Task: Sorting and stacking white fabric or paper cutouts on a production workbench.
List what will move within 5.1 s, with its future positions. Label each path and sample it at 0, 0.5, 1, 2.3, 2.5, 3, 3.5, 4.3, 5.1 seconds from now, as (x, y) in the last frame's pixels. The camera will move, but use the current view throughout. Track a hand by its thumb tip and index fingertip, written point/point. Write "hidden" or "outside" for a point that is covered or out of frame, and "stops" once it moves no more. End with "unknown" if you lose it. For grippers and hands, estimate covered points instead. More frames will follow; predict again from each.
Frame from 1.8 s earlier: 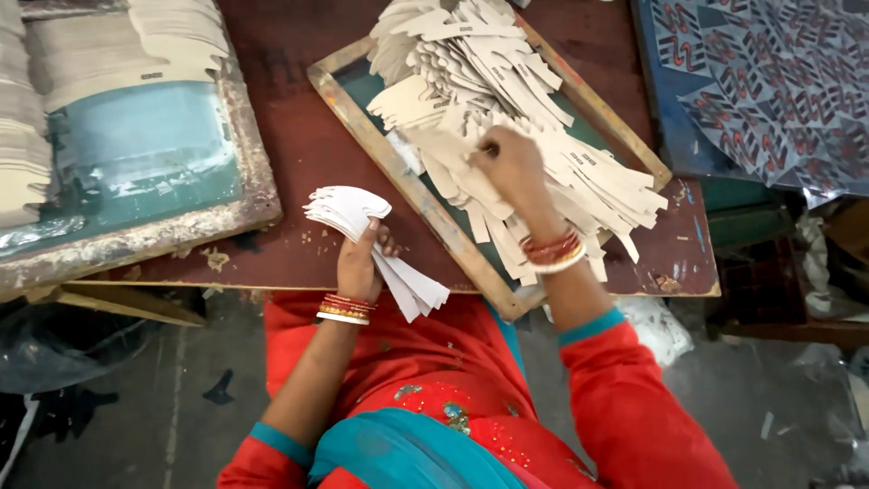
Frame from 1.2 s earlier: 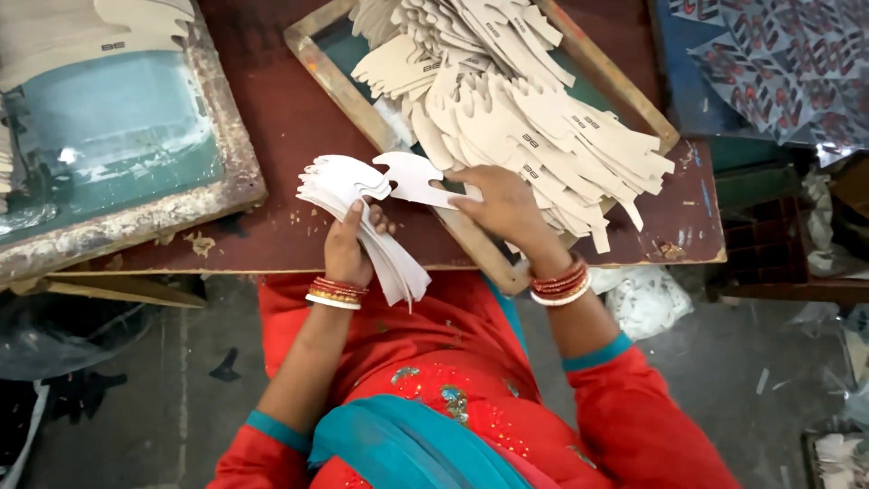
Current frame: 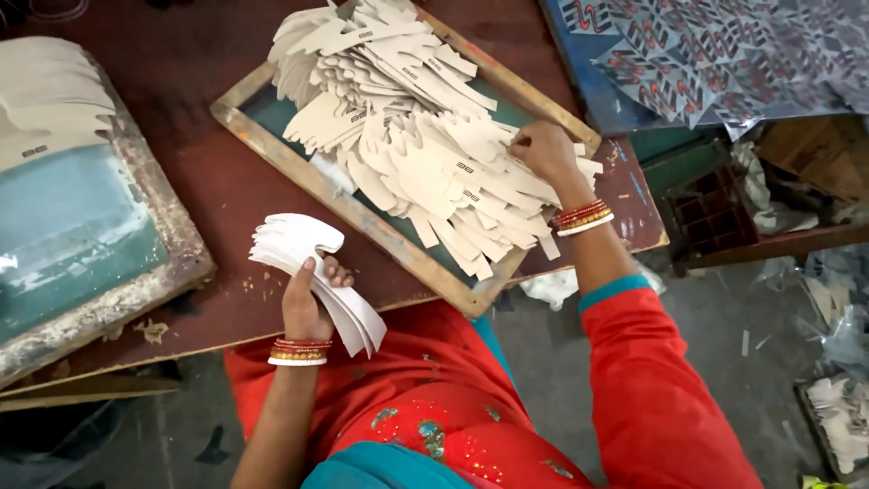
single white cutout: (502, 149) (509, 129) (509, 136) hidden hidden hidden hidden hidden hidden
single white cutout: hidden hidden hidden (482, 132) (432, 150) hidden hidden hidden hidden
right hand: (508, 150)/(514, 146) (511, 127)/(515, 120) (518, 135)/(523, 128) (489, 128)/(497, 117) (428, 144)/(432, 132) (467, 148)/(460, 144) (466, 140)/(472, 125) (454, 146)/(455, 136) (338, 262)/(328, 249)

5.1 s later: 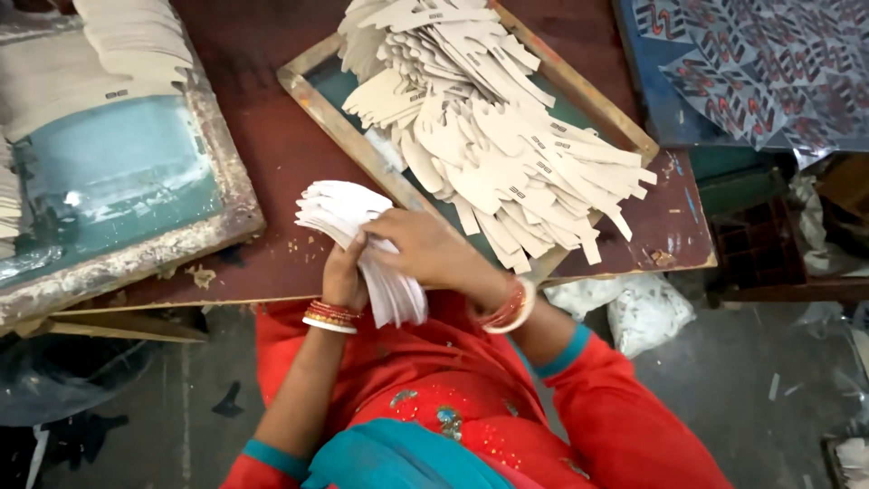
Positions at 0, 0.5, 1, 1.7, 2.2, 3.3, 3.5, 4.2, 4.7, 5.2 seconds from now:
single white cutout: hidden (530, 136) (542, 90) hidden hidden hidden hidden hidden hidden hidden
single white cutout: hidden hidden hidden (499, 160) (486, 200) hidden hidden hidden hidden hidden
single white cutout: hidden hidden hidden hidden hidden hidden hidden (501, 136) (530, 90) (520, 109)
right hand: (393, 236)/(385, 222) (543, 134)/(551, 127) (565, 100)/(567, 90) (519, 159)/(522, 150) (505, 193)/(508, 181) (570, 146)/(576, 135) (570, 128)/(575, 120) (515, 126)/(512, 115) (549, 94)/(550, 86) (543, 112)/(547, 108)

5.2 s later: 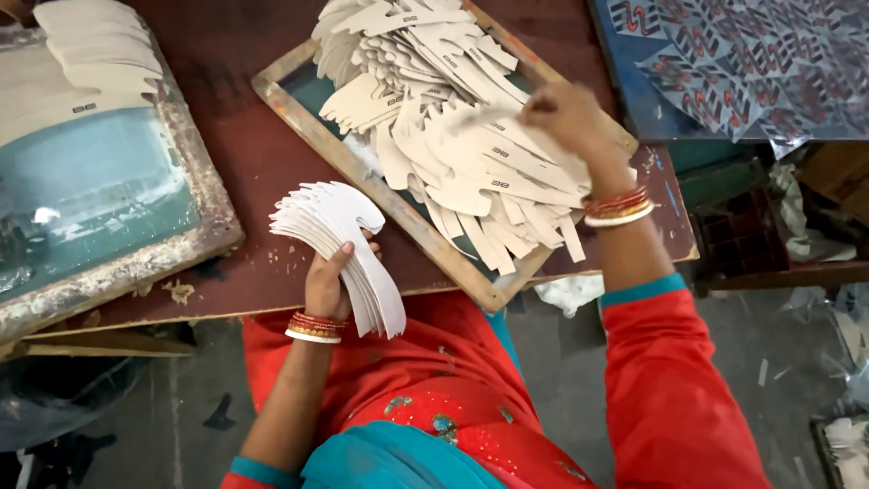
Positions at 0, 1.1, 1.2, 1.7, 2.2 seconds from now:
right hand: (522, 122)/(526, 118) (506, 133)/(511, 121) (507, 133)/(512, 121) (505, 120)/(511, 109) (537, 158)/(545, 146)

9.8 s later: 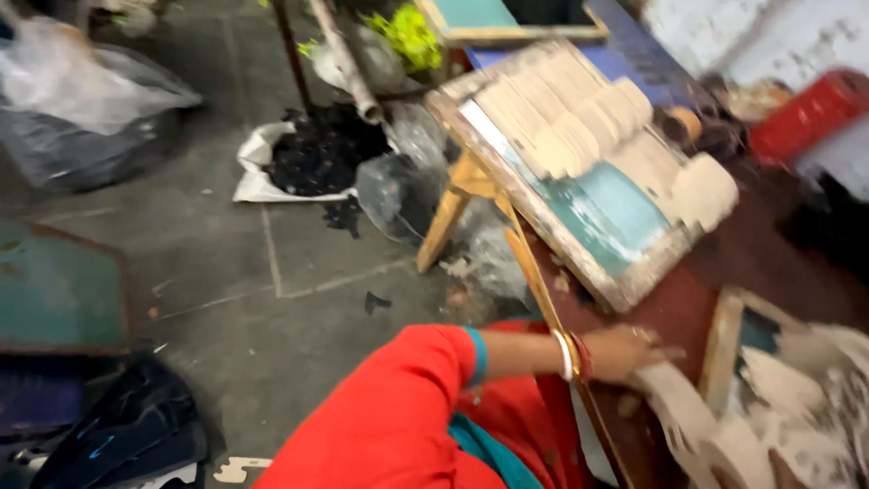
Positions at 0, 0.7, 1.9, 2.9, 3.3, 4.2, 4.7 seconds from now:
thick stack of white cutouts: (693, 428) (671, 265) (667, 211) (675, 218) stops
thin stack of white cutouts: hidden hidden hidden hidden (687, 461) (656, 438) (650, 434)
left hand: (642, 391)/(680, 352) (612, 254)/(633, 223) (637, 233)/(642, 209) (630, 438)/(652, 451) (667, 466)/(673, 475) (658, 433)/(655, 449) (668, 427)/(661, 440)
right hand: (724, 474)/(766, 451) (685, 305)/(725, 276) (645, 225)/(690, 202) outside outside outside outside

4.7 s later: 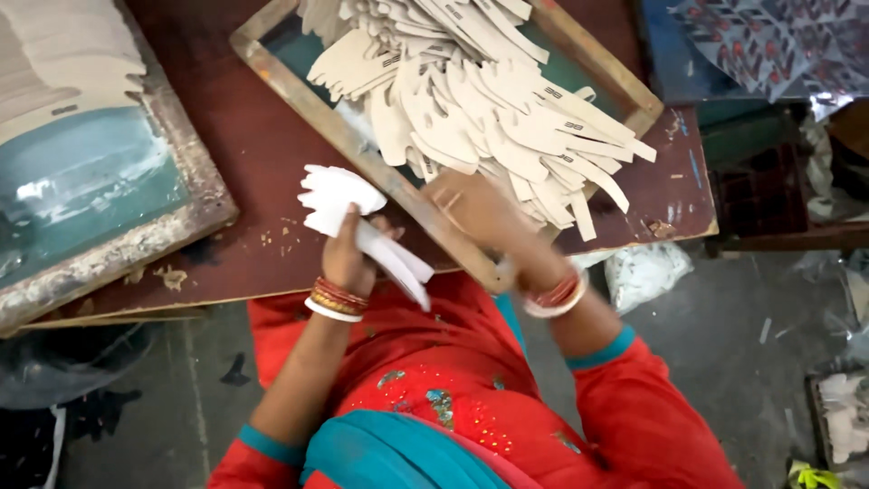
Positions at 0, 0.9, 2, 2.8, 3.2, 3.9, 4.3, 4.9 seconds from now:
thin stack of white cutouts: (356, 223) (346, 222) (338, 223) (347, 210) (349, 209) (356, 218) stops
left hand: (350, 205)/(364, 212) (344, 210)/(353, 223) (332, 208)/(347, 221) (345, 196)/(359, 195) (349, 197)/(359, 208) (350, 208)/(371, 204) (347, 204)/(358, 208) (354, 207)/(367, 204)
right hand: (444, 197)/(436, 188) (573, 126)/(573, 108) (536, 104)/(545, 94) (531, 146)/(527, 142) (552, 133)/(560, 119) (387, 209)/(386, 196) (511, 118)/(520, 111) (406, 182)/(403, 170)

